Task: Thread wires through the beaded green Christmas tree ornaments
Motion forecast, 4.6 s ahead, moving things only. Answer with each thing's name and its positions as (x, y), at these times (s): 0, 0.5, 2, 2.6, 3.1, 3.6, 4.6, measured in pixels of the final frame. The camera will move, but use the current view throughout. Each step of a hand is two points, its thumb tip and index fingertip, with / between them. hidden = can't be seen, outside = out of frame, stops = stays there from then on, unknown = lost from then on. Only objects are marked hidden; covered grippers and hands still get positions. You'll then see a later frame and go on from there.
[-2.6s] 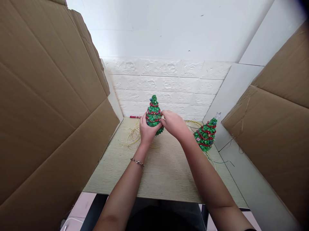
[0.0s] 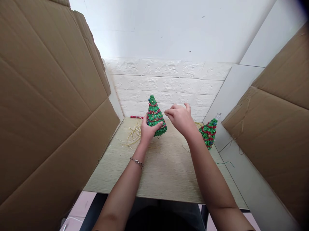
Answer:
green Christmas tree ornament with red garland: (155, 117) (157, 116) (156, 117) (157, 117) (162, 119) (173, 124) (155, 115)
thin yellow wire: (164, 112) hidden hidden (161, 114) hidden hidden (174, 121)
left hand: (162, 122)/(151, 113) (163, 124)/(151, 113) (163, 123)/(150, 113) (163, 124)/(151, 113) (168, 127)/(155, 113) (174, 132)/(166, 117) (164, 124)/(153, 113)
right hand: (166, 113)/(164, 118) (163, 117)/(163, 120) (160, 117)/(159, 120) (162, 115)/(160, 117) (163, 107)/(164, 104) (172, 106)/(174, 111) (173, 103)/(173, 100)

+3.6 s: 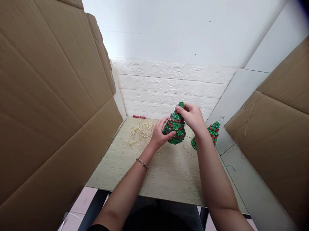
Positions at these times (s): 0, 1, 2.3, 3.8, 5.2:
green Christmas tree ornament with red garland: (176, 125) (158, 115) (137, 112) (160, 118) (166, 126)
thin yellow wire: hidden (177, 122) (169, 120) (197, 107) (187, 107)
left hand: (177, 132)/(169, 117) (167, 124)/(156, 113) (148, 114)/(133, 110) (167, 126)/(154, 113) (160, 133)/(170, 126)
right hand: (176, 107)/(177, 112) (177, 104)/(177, 101) (174, 114)/(174, 115) (199, 100)/(192, 100) (186, 100)/(185, 118)

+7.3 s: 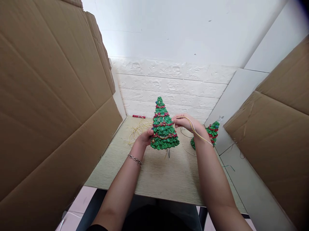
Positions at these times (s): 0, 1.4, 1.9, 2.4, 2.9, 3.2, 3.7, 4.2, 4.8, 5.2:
green Christmas tree ornament with red garland: (163, 126) (161, 117) (160, 117) (161, 117) (162, 117) (162, 118) (156, 116) stops
thin yellow wire: (190, 123) (176, 124) (173, 125) (174, 128) (177, 129) (170, 129) (160, 126) (157, 128) (166, 125) (162, 116)
left hand: (155, 132)/(167, 124) (169, 126)/(156, 114) (168, 126)/(155, 114) (168, 126)/(156, 114) (168, 127)/(156, 114) (167, 127)/(157, 114) (163, 124)/(152, 114) (159, 125)/(152, 115) (163, 123)/(154, 113) (163, 124)/(153, 114)
right hand: (170, 121)/(170, 123) (166, 111)/(164, 114) (164, 113)/(162, 115) (167, 111)/(163, 107) (166, 111)/(168, 96) (161, 114)/(165, 99) (160, 117)/(159, 114) (156, 120)/(152, 120) (157, 118)/(155, 112) (159, 117)/(155, 116)

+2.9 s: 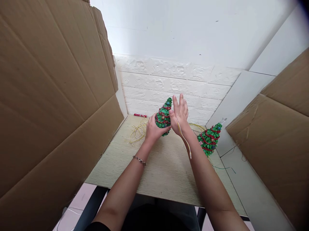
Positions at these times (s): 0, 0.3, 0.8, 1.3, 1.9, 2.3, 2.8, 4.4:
green Christmas tree ornament with red garland: (164, 117) (164, 117) (158, 115) (159, 114) (161, 115) (160, 115) (162, 116) (164, 118)
thin yellow wire: (180, 129) (172, 128) (163, 125) (159, 128) (168, 125) (165, 115) (168, 109) hidden
left hand: (170, 126)/(159, 113) (169, 127)/(159, 113) (165, 124)/(154, 114) (161, 124)/(154, 114) (165, 123)/(156, 113) (165, 123)/(155, 113) (168, 125)/(156, 113) (170, 128)/(159, 113)
right hand: (170, 110)/(171, 96) (164, 114)/(169, 99) (163, 117)/(162, 114) (158, 120)/(155, 119) (160, 117)/(158, 111) (162, 116)/(158, 116) (166, 111)/(165, 106) (172, 116)/(169, 118)

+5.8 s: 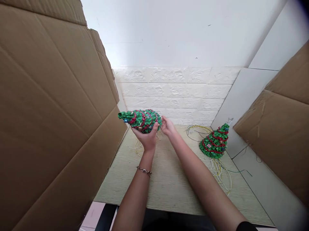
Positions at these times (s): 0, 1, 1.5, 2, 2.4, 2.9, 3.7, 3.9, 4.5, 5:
green Christmas tree ornament with red garland: (142, 120) (175, 134) (161, 133) (164, 136) (168, 134) (174, 131) (177, 131) (179, 131) (184, 139) (179, 134)
thin yellow wire: (161, 128) (187, 107) (174, 124) (182, 114) (200, 115) (186, 110) (183, 114) (184, 114) (201, 116) (192, 106)
left hand: (156, 122)/(134, 119) (172, 142)/(177, 131) (149, 136)/(168, 126) (153, 140)/(171, 129) (160, 141)/(174, 130) (179, 140)/(175, 127) (181, 138)/(175, 124) (170, 127)/(174, 124) (175, 150)/(188, 140) (177, 144)/(180, 133)
right hand: (165, 114)/(165, 115) (181, 105)/(183, 106) (180, 122)/(171, 125) (189, 106)/(184, 104) (207, 97)/(209, 94) (178, 108)/(184, 109) (175, 112)/(177, 117) (177, 113)/(179, 118) (186, 112)/(178, 116) (185, 107)/(182, 106)

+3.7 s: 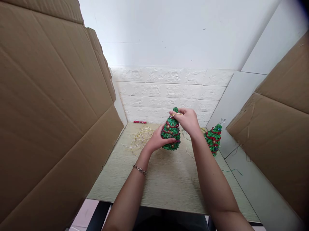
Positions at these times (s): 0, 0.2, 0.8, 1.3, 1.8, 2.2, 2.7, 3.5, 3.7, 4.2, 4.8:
green Christmas tree ornament with red garland: (171, 130) (173, 130) (177, 138) (173, 133) (157, 121) stops
thin yellow wire: (178, 114) (179, 114) (194, 116) (186, 107) (184, 106) (165, 114) (161, 116) (160, 118) (164, 116) (163, 120) (162, 124)
left hand: (175, 137)/(170, 124) (165, 127)/(170, 124) (168, 148)/(181, 139) (170, 143)/(175, 132) (165, 128)/(157, 119) (165, 128)/(154, 118) (164, 126)/(154, 118) (164, 127)/(155, 119) (165, 128)/(155, 119) (165, 131)/(153, 117) (164, 128)/(154, 119)
right hand: (170, 112)/(172, 117) (172, 113)/(174, 117) (179, 112)/(173, 115) (179, 107)/(178, 106) (183, 104)/(180, 105) (166, 114)/(164, 115) (162, 117)/(160, 119) (160, 119)/(158, 120) (164, 118)/(160, 116) (163, 121)/(160, 118) (162, 130)/(165, 131)

